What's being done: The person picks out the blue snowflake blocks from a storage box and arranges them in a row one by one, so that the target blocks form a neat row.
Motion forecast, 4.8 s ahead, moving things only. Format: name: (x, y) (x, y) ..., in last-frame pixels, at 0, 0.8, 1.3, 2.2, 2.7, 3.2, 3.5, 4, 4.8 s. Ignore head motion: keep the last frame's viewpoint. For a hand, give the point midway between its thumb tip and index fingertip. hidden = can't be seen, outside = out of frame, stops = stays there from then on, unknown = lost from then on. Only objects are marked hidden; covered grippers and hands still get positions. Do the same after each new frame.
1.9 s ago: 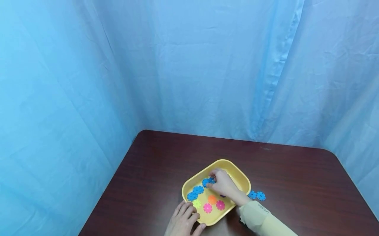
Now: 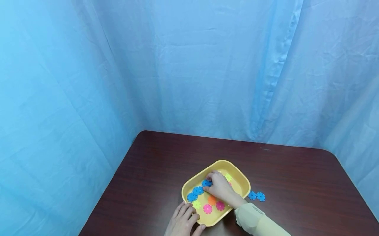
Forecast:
blue snowflake block: (207, 184) (212, 179) (217, 176) (231, 174) (240, 176) (249, 177) (254, 179) (262, 184) (269, 193)
right hand: (207, 183) (213, 178) (218, 176) (233, 174) (241, 175) (250, 176) (255, 179) (263, 184) (271, 192)

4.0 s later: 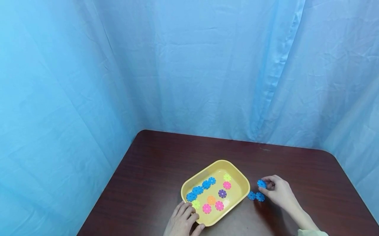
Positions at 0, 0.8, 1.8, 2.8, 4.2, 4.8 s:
blue snowflake block: (261, 184) (268, 193) (269, 197) stops
right hand: (263, 184) (270, 192) (270, 196) (269, 193) (250, 169) (240, 169)

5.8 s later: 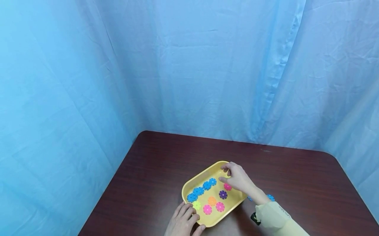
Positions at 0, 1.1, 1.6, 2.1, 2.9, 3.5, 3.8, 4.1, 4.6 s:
blue snowflake block: (207, 186) (207, 186) (207, 186) (207, 186) (207, 186) (208, 185) (210, 184) (213, 183) (218, 183)
right hand: (223, 173) (212, 180) (210, 183) (209, 185) (208, 185) (209, 184) (210, 183) (214, 182) (218, 182)

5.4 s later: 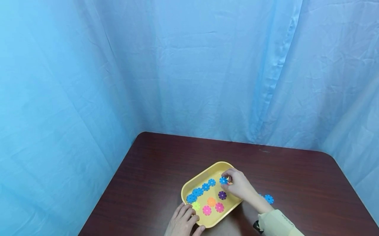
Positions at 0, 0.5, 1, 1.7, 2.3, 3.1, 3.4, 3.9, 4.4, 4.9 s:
blue snowflake block: (223, 181) (231, 179) (240, 179) (251, 181) (261, 187) (270, 193) (273, 195) (277, 198) stops
right hand: (224, 181) (232, 179) (240, 178) (250, 180) (260, 186) (270, 192) (273, 193) (278, 197) stops

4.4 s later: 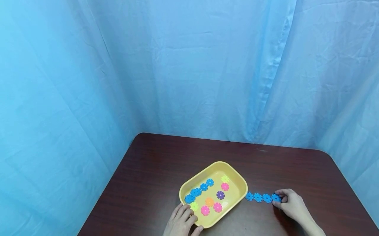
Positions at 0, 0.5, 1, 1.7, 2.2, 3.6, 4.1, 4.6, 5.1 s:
right hand: (276, 197) (276, 196) (274, 186) (261, 175) (253, 172) (229, 170) (224, 172) (220, 175) (215, 178)

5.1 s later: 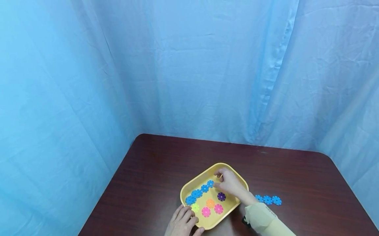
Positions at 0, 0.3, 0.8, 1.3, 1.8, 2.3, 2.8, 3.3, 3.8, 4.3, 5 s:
blue snowflake block: (210, 184) (210, 184) (210, 184) (210, 184) (211, 185) (210, 186) (213, 183) (217, 182) (223, 179) (227, 178) (235, 177)
right hand: (216, 179) (214, 180) (213, 183) (212, 183) (212, 184) (212, 185) (214, 182) (218, 181) (223, 180) (228, 178) (235, 176)

